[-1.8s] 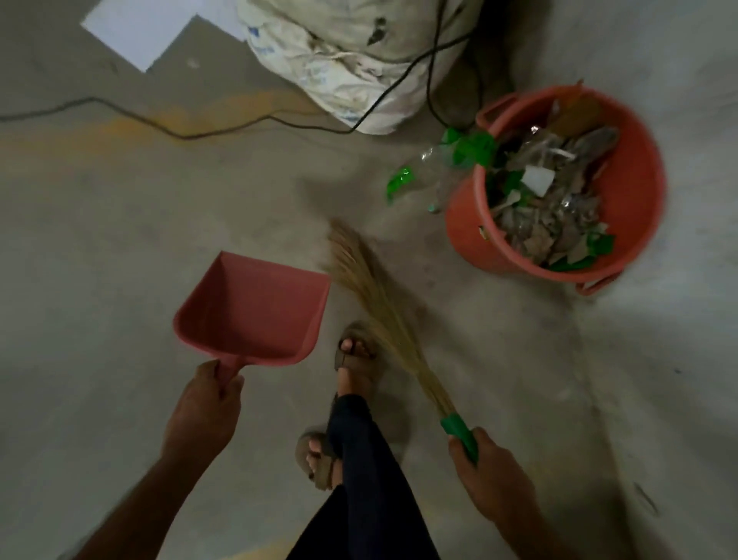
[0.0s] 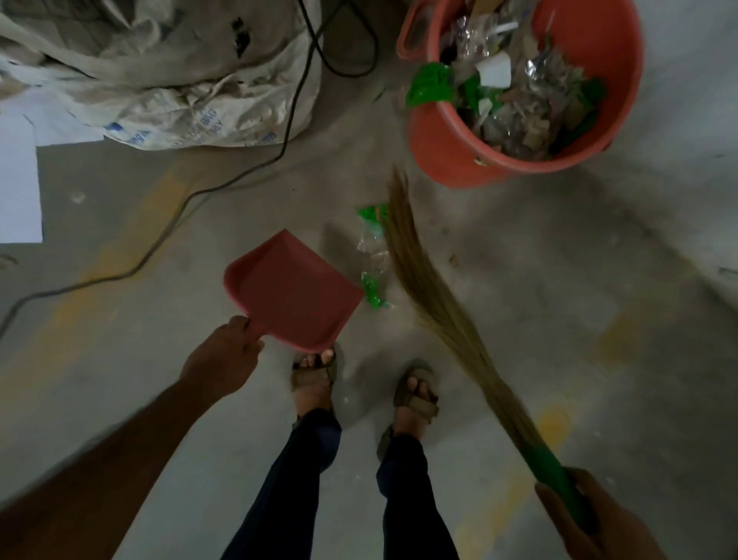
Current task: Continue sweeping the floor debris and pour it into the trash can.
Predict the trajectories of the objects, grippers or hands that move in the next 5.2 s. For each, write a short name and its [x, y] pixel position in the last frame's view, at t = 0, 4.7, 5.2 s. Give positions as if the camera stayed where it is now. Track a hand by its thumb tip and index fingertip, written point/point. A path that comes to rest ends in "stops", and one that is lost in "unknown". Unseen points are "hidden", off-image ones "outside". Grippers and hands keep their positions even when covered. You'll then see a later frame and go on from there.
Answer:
green and clear plastic wrapper: [372, 254] [583, 89] [583, 89]
green and clear plastic wrapper: [432, 84] [432, 84] [484, 65]

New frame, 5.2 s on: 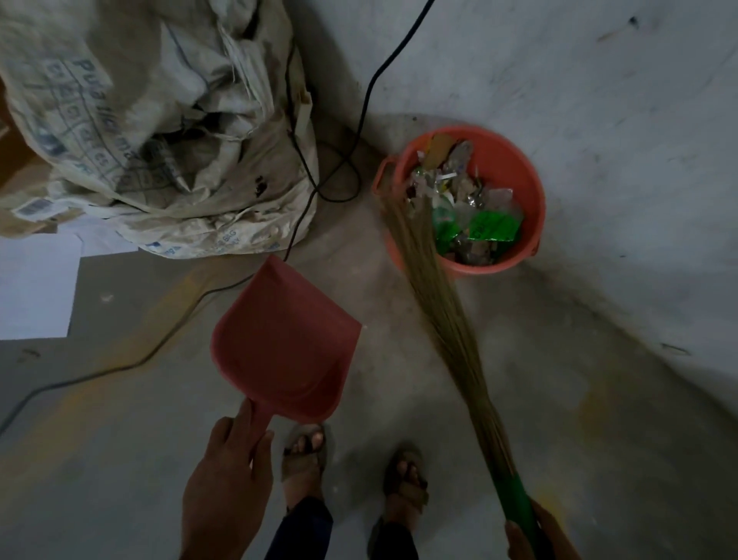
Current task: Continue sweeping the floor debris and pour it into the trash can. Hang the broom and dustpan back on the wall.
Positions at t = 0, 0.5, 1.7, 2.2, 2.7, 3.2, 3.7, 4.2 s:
red plastic dustpan: hidden [325, 332] [499, 173] [549, 124] [565, 113] [734, 23] hidden hidden
grass broom with green handle: hidden [580, 415] [669, 208] outside outside hidden hidden hidden
green and clear plastic wrapper: [426, 214] [473, 211] hidden hidden hidden hidden hidden hidden

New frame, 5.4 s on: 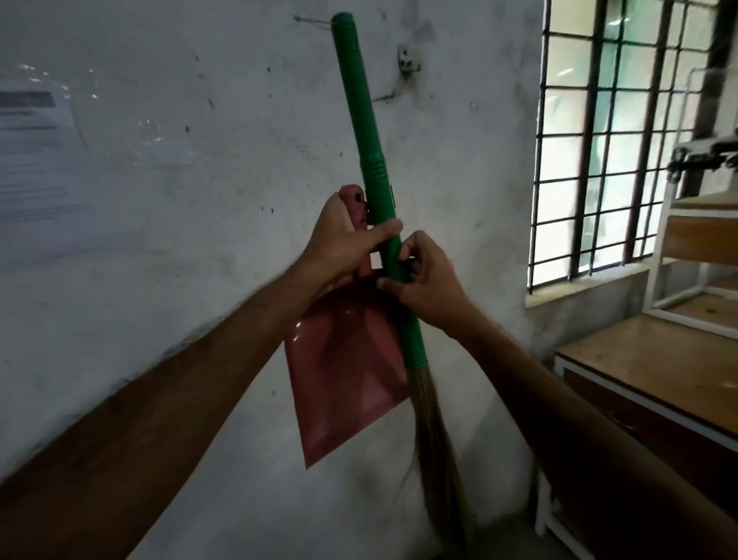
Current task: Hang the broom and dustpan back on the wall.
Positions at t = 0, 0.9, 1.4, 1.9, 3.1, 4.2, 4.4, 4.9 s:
red plastic dustpan: [346, 358] [394, 234] [409, 193] [397, 166] [386, 172] [496, 164] [489, 171] [485, 172]
grass broom with green handle: [401, 294] [462, 222] [455, 209] [444, 195] [440, 197] [471, 202] stops
left hand: [400, 224]/[372, 213] [432, 126]/[419, 135] [434, 83]/[423, 88] [432, 67]/[427, 72] [411, 69]/[401, 69] [446, 64]/[449, 78] [458, 69]/[456, 79] [463, 54]/[458, 57]
right hand: [382, 284]/[403, 262] [458, 108]/[454, 111] [432, 119]/[430, 118] [428, 81]/[421, 89] [425, 87]/[428, 86] [465, 91]/[458, 98] [469, 94]/[467, 99] [470, 107]/[462, 110]

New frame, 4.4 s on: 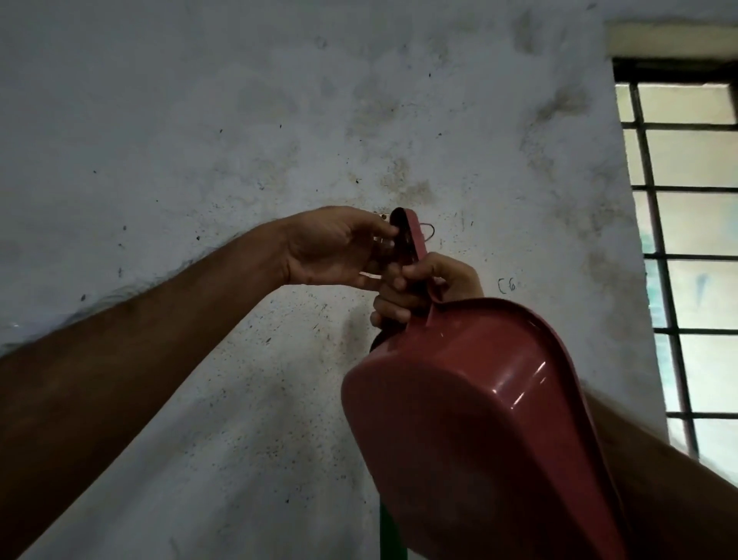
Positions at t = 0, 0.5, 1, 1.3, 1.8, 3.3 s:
red plastic dustpan: [479, 427] [461, 432] [395, 435] [385, 424] [397, 406] [413, 418]
left hand: [396, 234]/[414, 248] [391, 212]/[408, 217] [390, 232]/[389, 221] [387, 243]/[387, 236] [378, 228]/[382, 224] [386, 274]/[375, 271]
right hand: [403, 275]/[400, 284] [404, 298]/[386, 302] [392, 263]/[373, 273] [391, 249]/[390, 253] [398, 234]/[399, 232] [409, 269]/[430, 248]

